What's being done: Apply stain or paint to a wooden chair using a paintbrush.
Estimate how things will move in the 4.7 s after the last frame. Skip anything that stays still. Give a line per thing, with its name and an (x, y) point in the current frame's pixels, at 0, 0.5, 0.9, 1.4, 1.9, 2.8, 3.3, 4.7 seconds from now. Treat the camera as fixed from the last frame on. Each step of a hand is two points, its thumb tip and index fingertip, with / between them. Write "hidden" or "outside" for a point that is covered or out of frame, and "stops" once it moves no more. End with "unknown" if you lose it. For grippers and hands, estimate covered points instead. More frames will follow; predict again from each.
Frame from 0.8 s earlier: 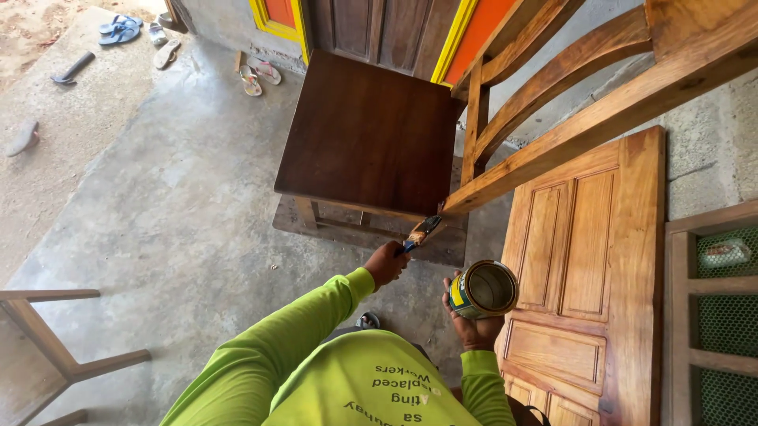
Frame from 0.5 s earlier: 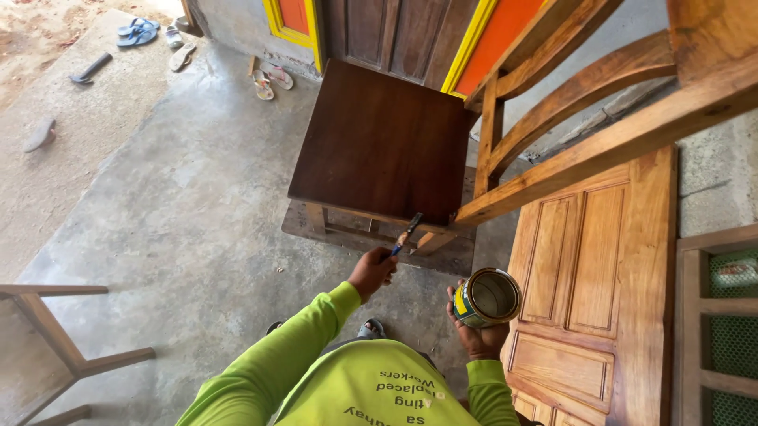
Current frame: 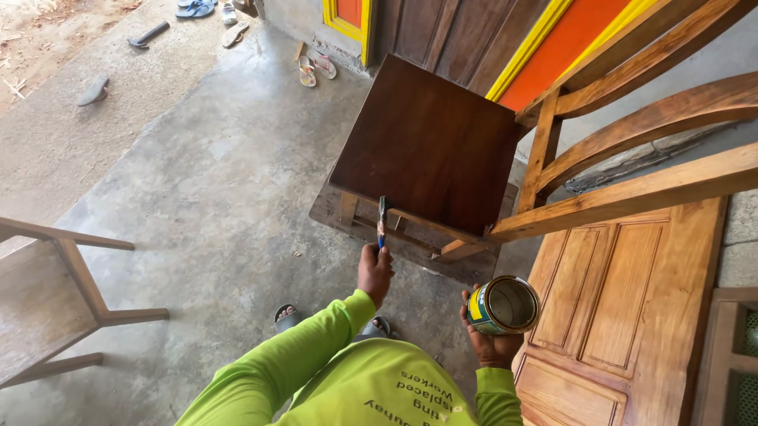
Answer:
blue-handled paintbrush: (381, 225) (409, 227) (383, 219) (330, 201) (353, 200) (306, 196) (311, 186) (307, 120)
open can of wood stain: (503, 305) (507, 309) (500, 306) (498, 305) (494, 302) (454, 293) (418, 277) (376, 140)
left hand: (386, 247)/(386, 249) (414, 250)/(412, 250) (376, 239)/(377, 240) (337, 223)/(339, 223) (363, 221)/(363, 226) (301, 216)/(306, 219) (307, 206)/(311, 211) (292, 122)/(295, 125)
right hand: (519, 304)/(496, 285) (523, 307)/(497, 288) (515, 303)/(491, 286) (513, 299)/(488, 284) (509, 296)/(485, 282) (475, 291)/(449, 272) (433, 276)/(412, 256) (395, 138)/(377, 122)

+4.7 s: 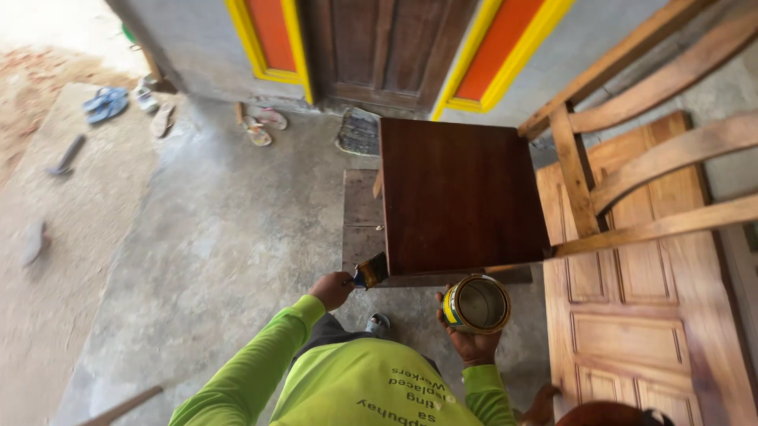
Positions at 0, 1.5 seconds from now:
blue-handled paintbrush: (366, 275) (403, 201)
open can of wood stain: (476, 305) (407, 286)
left hand: (353, 284)/(353, 282) (390, 201)/(381, 203)
right hand: (499, 301)/(469, 283) (421, 302)/(427, 274)

